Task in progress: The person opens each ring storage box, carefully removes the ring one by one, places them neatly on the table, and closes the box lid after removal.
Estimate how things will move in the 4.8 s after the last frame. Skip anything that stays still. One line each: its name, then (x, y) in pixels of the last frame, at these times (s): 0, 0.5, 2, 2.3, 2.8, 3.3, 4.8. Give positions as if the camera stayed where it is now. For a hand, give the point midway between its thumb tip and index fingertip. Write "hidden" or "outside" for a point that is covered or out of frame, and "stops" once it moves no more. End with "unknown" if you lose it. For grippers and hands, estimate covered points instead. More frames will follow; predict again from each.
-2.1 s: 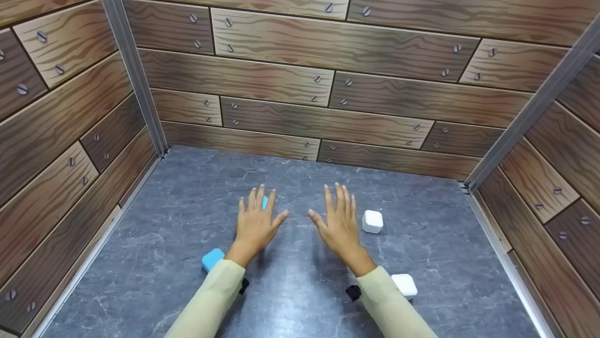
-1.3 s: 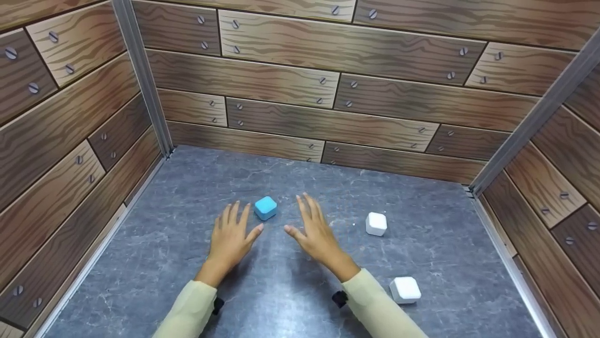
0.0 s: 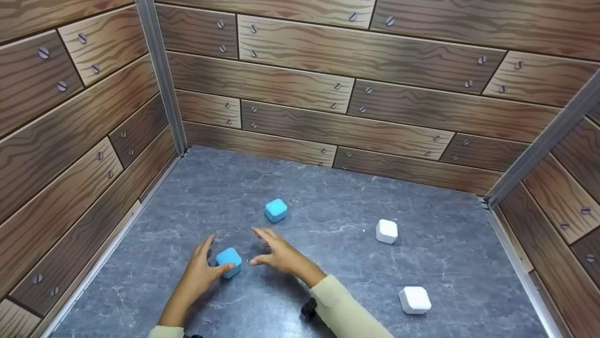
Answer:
blue ring box: (229, 262) (228, 262) (239, 254) (243, 252) (251, 248) (256, 247) (258, 248)
left hand: (235, 249) (235, 260) (247, 255) (250, 253) (258, 250) (264, 248) (266, 251)
right hand: (262, 245) (252, 254) (254, 255) (258, 254) (264, 251) (270, 250) (273, 247)

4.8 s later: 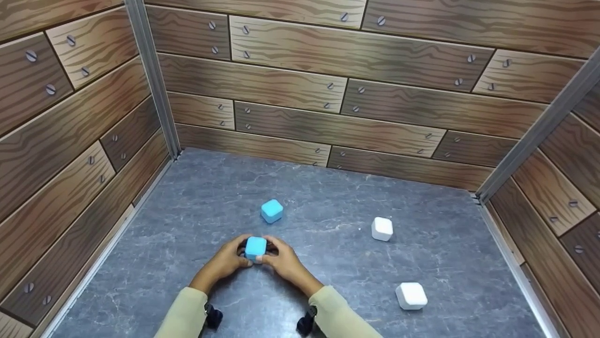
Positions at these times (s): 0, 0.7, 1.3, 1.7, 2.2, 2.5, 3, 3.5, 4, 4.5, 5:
right hand: (270, 248) (271, 243) (271, 240) (273, 238) (273, 237) (274, 237) (278, 241) (269, 251) stops

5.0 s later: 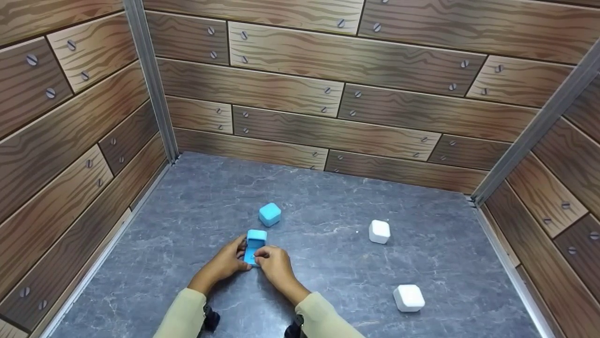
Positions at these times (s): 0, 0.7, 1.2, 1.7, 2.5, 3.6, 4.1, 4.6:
small silver ring: hidden hidden hidden (259, 257) (250, 276) (248, 285) stops
right hand: (266, 259) (266, 257) (267, 255) (269, 257) (263, 276) (260, 286) (261, 279) (266, 260)

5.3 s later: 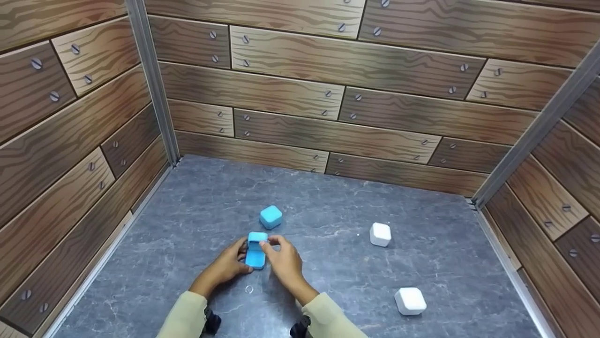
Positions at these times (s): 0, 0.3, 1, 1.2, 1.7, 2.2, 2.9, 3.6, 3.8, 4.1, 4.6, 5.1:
left hand: (261, 254) (262, 255) (262, 255) (262, 255) (262, 255) (262, 255) (264, 256) (263, 258) (264, 258) (259, 255) (255, 231) (262, 216)
right hand: (274, 242) (274, 238) (272, 238) (271, 238) (272, 241) (272, 243) (269, 253) (269, 255) (270, 256) (278, 251) (289, 235) (292, 221)

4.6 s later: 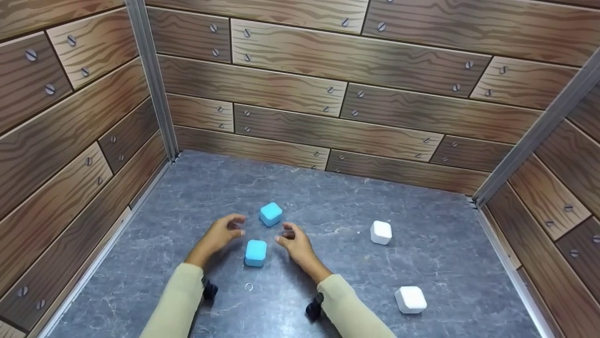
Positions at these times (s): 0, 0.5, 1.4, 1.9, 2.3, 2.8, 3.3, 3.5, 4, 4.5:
blue ring box: (271, 214) (271, 214) (271, 212) (272, 215) (274, 218) (279, 223) (288, 227) (292, 229) (297, 234) (302, 239)
left hand: (255, 228) (262, 213) (274, 211) (277, 214) (280, 218) (285, 224) (293, 228) (297, 229) (302, 236) (307, 241)
right hand: (289, 232) (292, 218) (284, 215) (285, 216) (287, 219) (292, 223) (301, 227) (304, 229) (310, 234) (314, 240)

